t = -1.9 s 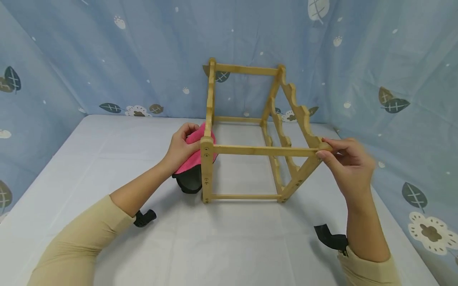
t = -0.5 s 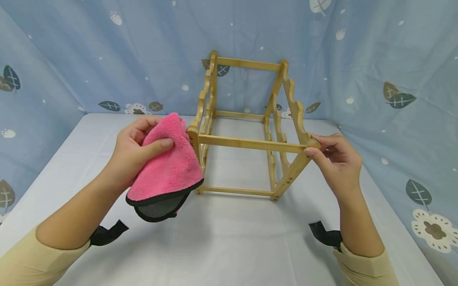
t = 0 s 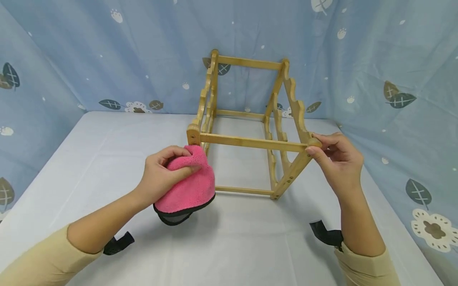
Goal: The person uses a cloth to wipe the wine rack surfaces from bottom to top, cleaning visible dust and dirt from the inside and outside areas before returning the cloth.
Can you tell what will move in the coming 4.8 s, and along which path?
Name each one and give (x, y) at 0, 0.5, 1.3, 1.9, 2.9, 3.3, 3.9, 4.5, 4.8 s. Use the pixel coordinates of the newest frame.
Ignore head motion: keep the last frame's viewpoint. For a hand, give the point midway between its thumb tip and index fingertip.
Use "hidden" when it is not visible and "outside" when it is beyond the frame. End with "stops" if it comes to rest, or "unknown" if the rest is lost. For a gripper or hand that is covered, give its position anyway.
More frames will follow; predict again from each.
pink cloth with black trim: (186, 187) (186, 209) (212, 212) (262, 217) (294, 189) (252, 183) (234, 190) (278, 161) (282, 135)
left hand: (191, 163) (194, 190) (222, 193) (275, 198) (301, 157) (245, 150) (234, 161) (292, 133) (285, 108)

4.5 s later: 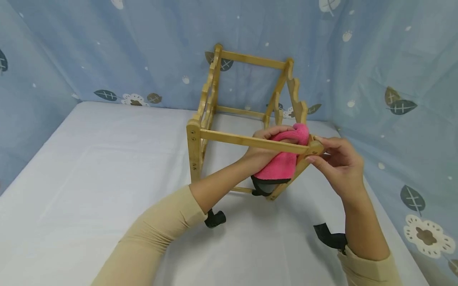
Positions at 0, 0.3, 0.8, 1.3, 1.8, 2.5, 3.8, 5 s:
pink cloth with black trim: (281, 162) (284, 135) (277, 96) (276, 108) (250, 108) (268, 124) (261, 174) (250, 173)
left hand: (295, 134) (289, 109) (282, 71) (274, 89) (248, 87) (274, 108) (278, 162) (266, 181)

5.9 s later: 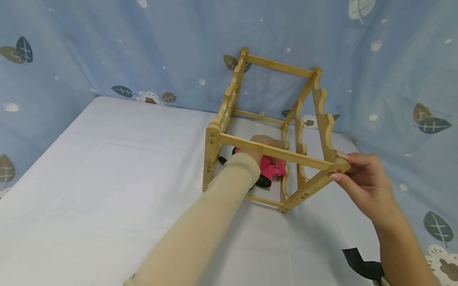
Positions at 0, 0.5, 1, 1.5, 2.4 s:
pink cloth with black trim: (270, 166) (274, 151) (273, 137) (252, 127) hidden

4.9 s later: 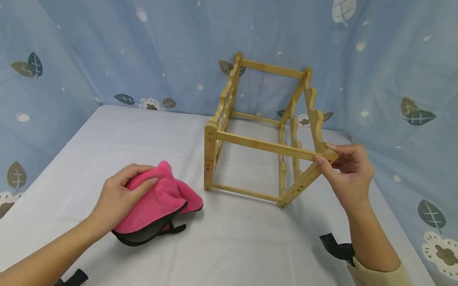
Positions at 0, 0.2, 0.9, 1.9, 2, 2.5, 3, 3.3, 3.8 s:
wooden wine rack: (265, 133) (266, 134) (285, 143) (255, 129) (252, 128) (248, 124) (248, 124) (248, 123) hidden
pink cloth with black trim: (154, 204) (134, 202) (119, 204) (133, 199) (133, 198) (134, 193) (134, 192) (136, 181) hidden
left hand: (154, 177) (134, 172) (122, 174) (137, 170) (138, 170) (145, 169) (148, 169) (150, 160) unknown
right hand: (325, 155) (327, 157) (334, 172) (218, 148) (209, 143) (216, 127) (323, 107) (327, 111) unknown

